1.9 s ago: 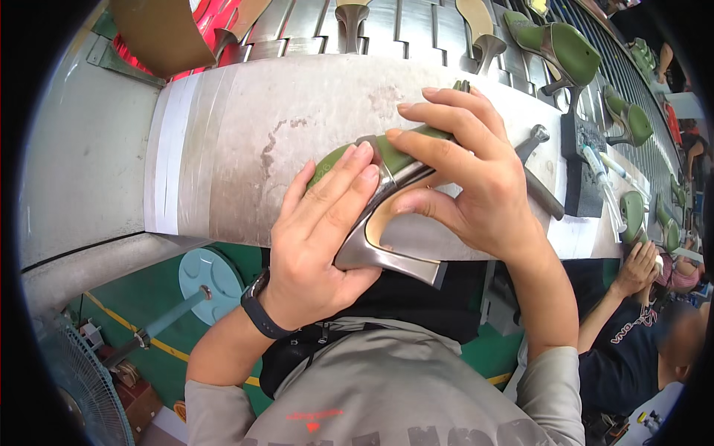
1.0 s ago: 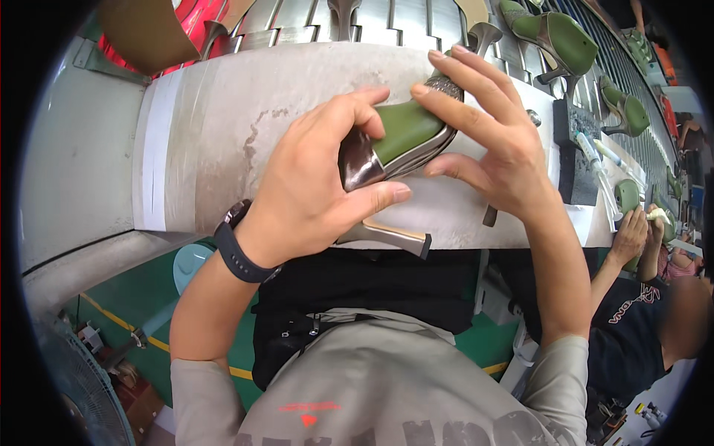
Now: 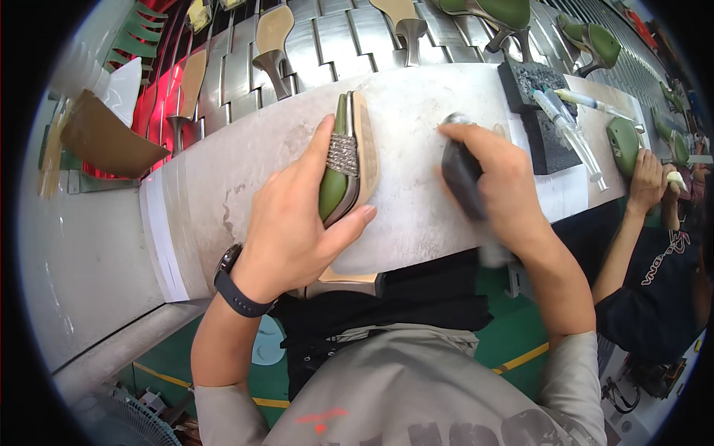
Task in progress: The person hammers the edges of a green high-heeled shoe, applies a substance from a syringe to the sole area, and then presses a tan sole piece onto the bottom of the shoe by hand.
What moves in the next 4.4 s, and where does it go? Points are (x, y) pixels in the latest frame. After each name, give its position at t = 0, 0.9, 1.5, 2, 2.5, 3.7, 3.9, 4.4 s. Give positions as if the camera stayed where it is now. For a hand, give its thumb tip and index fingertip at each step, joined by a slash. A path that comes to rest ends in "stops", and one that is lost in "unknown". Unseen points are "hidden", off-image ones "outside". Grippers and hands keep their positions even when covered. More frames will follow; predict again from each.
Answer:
green high-heeled shoe with silver heel and sparkly strap: (340, 190) (339, 186) (318, 202) (319, 202) (327, 194) (325, 196) (324, 198) (320, 211)
cobbler's hammer: (466, 178) (417, 58) (436, 115) (422, 178) (398, 262) (367, 310) (363, 316) (349, 312)
left hand: (356, 206)/(327, 119) (357, 214)/(324, 112) (333, 180)/(326, 134) (331, 181)/(322, 133) (333, 182)/(327, 134) (316, 196)/(311, 167) (315, 196)/(310, 168) (298, 185)/(305, 166)
right hand: (459, 162)/(446, 129) (373, 88)/(369, 84) (404, 127)/(383, 125) (383, 207)/(373, 167) (365, 255)/(365, 210) (342, 307)/(334, 268) (338, 314)/(332, 276) (336, 296)/(330, 268)

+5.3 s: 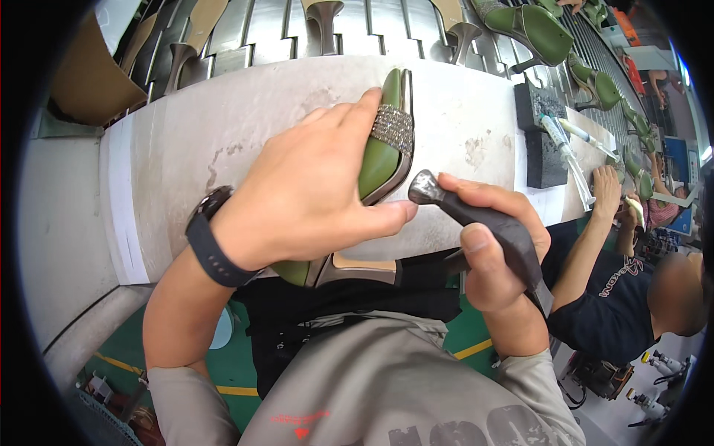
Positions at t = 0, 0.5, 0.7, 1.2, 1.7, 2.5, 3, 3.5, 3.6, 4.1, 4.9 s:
green high-heeled shoe with silver heel and sparkly strap: (374, 178) (386, 167) (388, 166) (370, 105) (405, 200) (294, 201) (288, 202) (286, 207) (288, 200) (288, 197) (295, 205)
cobbler's hammer: (496, 229) (505, 175) (512, 145) (487, 127) (630, 338) (449, 300) (454, 265) (437, 347) (429, 363) (449, 277) (424, 148)
left hand: (387, 188)/(366, 87) (383, 189)/(377, 81) (385, 196)/(378, 88) (438, 177)/outside (492, 208)/(546, 97) (369, 267)/(330, 244) (369, 266)/(335, 252) (341, 263)/(337, 253) (356, 264)/(333, 249) (353, 261)/(337, 249) (359, 280)/(356, 274)
right hand: (453, 228)/(460, 187) (462, 180)/(452, 151) (470, 125)/(460, 110) (463, 98)/(448, 94) (600, 410)/(609, 280) (412, 305)/(409, 278) (412, 283)/(406, 242) (384, 341)/(380, 313) (381, 355)/(379, 330) (420, 323)/(423, 270) (358, 182)/(362, 184)

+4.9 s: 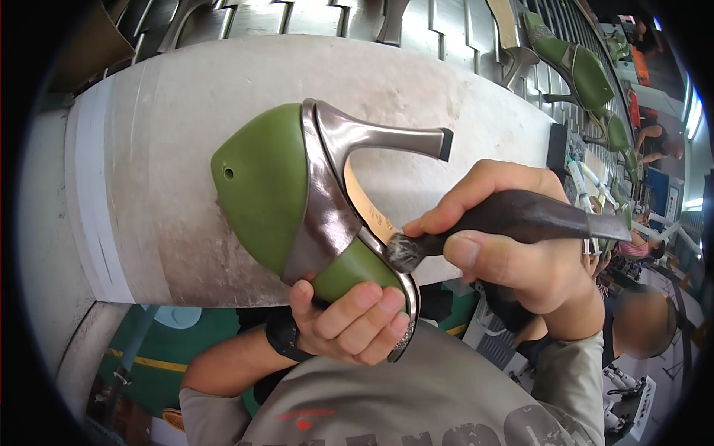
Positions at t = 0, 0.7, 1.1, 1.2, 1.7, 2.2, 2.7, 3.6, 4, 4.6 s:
green high-heeled shoe with silver heel and sparkly strap: (324, 223) (324, 219) (324, 217) (323, 216) (324, 224) (319, 223) (365, 282) (362, 280) stops
cobbler's hammer: (513, 217) (490, 173) (474, 153) (492, 168) (488, 171) (500, 220) (484, 188) stops
right hand: (455, 250)/(437, 235) (411, 200)/(406, 183) (391, 231)/(390, 203) (401, 222)/(402, 207) (406, 194)/(399, 191) (474, 190)/(476, 160) (542, 228)/(553, 201) (464, 420)/(452, 354) (463, 417)/(448, 356) (459, 414)/(446, 363)

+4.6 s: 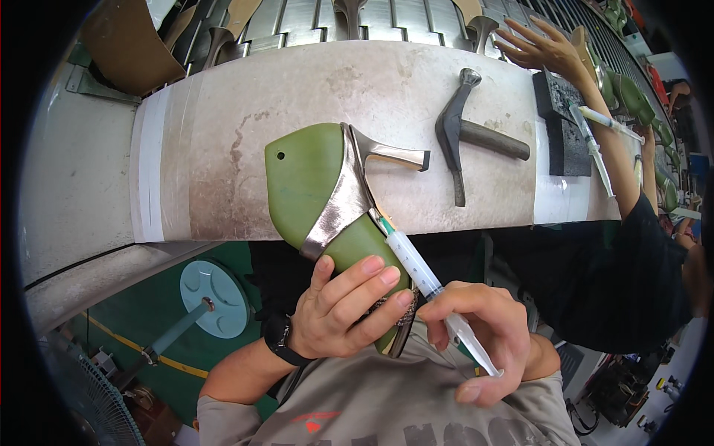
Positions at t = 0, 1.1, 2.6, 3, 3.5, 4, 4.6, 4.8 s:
green high-heeled shoe with silver heel and sparkly strap: (344, 221) (338, 218) (343, 216) (351, 216) (344, 220) (325, 226) (322, 222) (284, 222)
clear syringe with green tip: (433, 290) (432, 292) (437, 287) (598, 189) hidden hidden hidden hidden
left hand: (387, 301)/(409, 294) (382, 299)/(401, 293) (385, 301)/(406, 296) (381, 301)/(382, 287) (379, 302)/(385, 293) (376, 298)/(389, 298) (375, 301)/(384, 298) (348, 313)/(282, 273)
right hand: (450, 393)/(425, 305) (435, 405)/(424, 288) (459, 392)/(432, 295) (620, 239)/(587, 168) (534, 229)/(521, 212) (391, 247)/(414, 229) (389, 238)/(373, 194) (402, 235)/(394, 199)

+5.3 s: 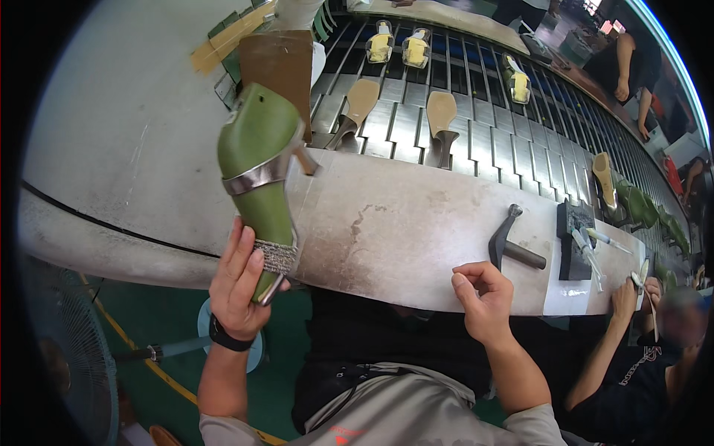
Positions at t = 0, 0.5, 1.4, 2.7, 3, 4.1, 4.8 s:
green high-heeled shoe with silver heel and sparkly strap: (262, 184) (251, 161) (249, 170) stops
green shoe last with upper and yellow underside: (416, 49) (416, 49) (430, 51) (339, 237) (340, 240) (329, 251) (331, 249)
tan sole piece with heel: (442, 123) (442, 123) (442, 123) (451, 225) (454, 220) (442, 217) (449, 222)
left hand: (282, 275)/(259, 243) (276, 245)/(266, 220) (358, 257)/(349, 239) (315, 199)/(336, 195) (314, 205)/(336, 198) (290, 227)/(335, 211) (281, 225)/(334, 203)
right hand: (456, 276)/(458, 270) (493, 117)/(501, 125) (422, 56)/(445, 52) (465, 266)/(451, 254) (446, 279)/(462, 250) (461, 238)/(469, 264) (465, 256)/(472, 248)

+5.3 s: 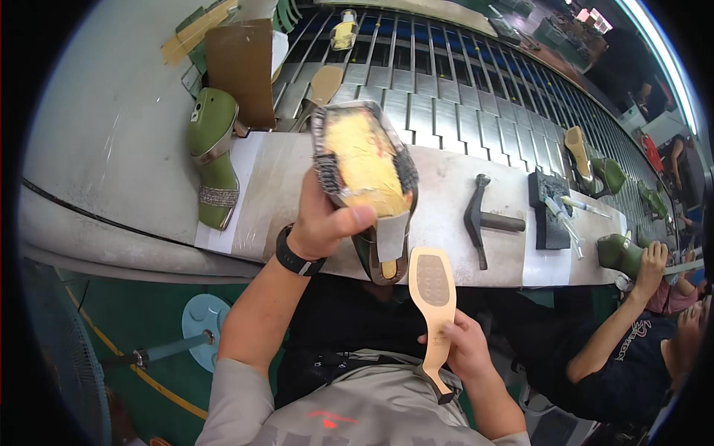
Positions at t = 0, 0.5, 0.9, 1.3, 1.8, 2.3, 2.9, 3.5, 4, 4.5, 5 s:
green shoe last with upper and yellow underside: (368, 184) (387, 220) (378, 254) (392, 255) (400, 260) (369, 290) (399, 228) (412, 222) (415, 228) (434, 225) (396, 218)
tan sole piece with heel: (435, 312) (426, 301) (410, 300) (414, 302) (416, 304) (397, 333) (456, 231) (467, 228) (469, 229) (478, 231) (399, 285)
left hand: (360, 203)/(370, 143) (390, 204)/(404, 149) (389, 323)/(417, 217) (404, 328)/(426, 224) (385, 304)/(429, 228) (404, 293)/(395, 277) (406, 138)/(430, 128) (407, 178)/(431, 126) (414, 212)/(436, 137) (435, 224)/(447, 203) (353, 217)/(360, 204)
right hand: (451, 321)/(439, 306) (428, 314)/(401, 311) (412, 316)/(387, 327) (414, 319)/(390, 325) (414, 320)/(392, 331) (380, 351)/(380, 355) (478, 228)/(433, 228) (486, 226)/(437, 224) (484, 231)/(440, 229) (489, 230)/(449, 229) (407, 314)/(395, 309)

